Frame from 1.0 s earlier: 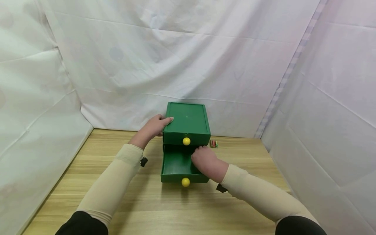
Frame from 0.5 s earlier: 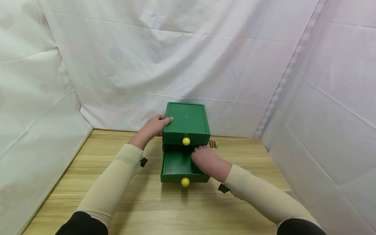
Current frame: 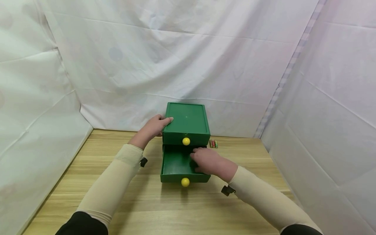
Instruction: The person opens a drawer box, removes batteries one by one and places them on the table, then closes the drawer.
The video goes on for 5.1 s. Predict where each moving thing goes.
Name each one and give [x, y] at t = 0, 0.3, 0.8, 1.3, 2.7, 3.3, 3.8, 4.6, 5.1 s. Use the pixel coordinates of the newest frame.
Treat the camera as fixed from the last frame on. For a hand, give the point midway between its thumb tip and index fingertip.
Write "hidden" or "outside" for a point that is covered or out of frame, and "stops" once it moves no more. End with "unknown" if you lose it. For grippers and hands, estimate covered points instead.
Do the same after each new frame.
black battery: hidden hidden [194, 159] [196, 157] [206, 154] [212, 150] [215, 146] [218, 143] [220, 142]
right hand: [195, 167] [193, 166] [192, 163] [194, 160] [206, 156] [211, 152] [214, 149] [217, 144] [218, 143]

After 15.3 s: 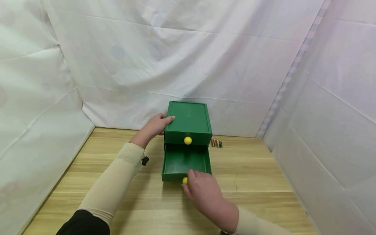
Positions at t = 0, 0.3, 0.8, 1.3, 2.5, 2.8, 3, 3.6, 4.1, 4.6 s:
green drawer with yellow knob: [186, 174] [184, 174] [184, 174] [184, 174] [184, 170] [184, 168] [184, 166] [184, 164] [184, 160] [185, 156]
right hand: [186, 185] [185, 186] [185, 185] [185, 184] [185, 180] [185, 178] [185, 177] [185, 173] [185, 170] [185, 166]

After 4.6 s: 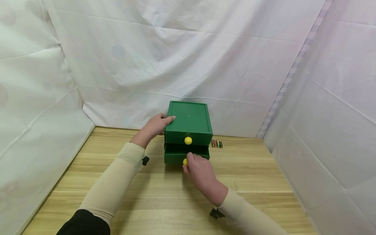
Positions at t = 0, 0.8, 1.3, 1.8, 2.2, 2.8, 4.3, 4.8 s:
green drawer with yellow knob: [185, 156] [185, 151] [185, 150] stops
right hand: [186, 166] [186, 160] [186, 158] [185, 157] [186, 157] [186, 155] [185, 167] [184, 168]

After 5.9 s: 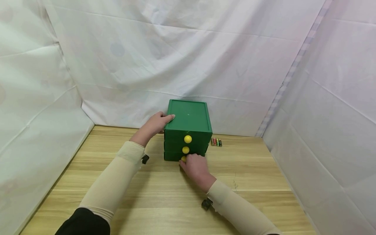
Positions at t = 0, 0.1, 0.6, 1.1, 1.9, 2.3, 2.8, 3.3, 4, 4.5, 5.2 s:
green drawer with yellow knob: [183, 156] [183, 156] [183, 157] [182, 159] [183, 162] [183, 164] [183, 166] [183, 169] [183, 172] [183, 175] [182, 180]
right hand: [184, 166] [184, 166] [184, 168] [184, 169] [184, 174] [184, 176] [185, 179] [185, 183] [185, 186] [184, 190] [184, 193]

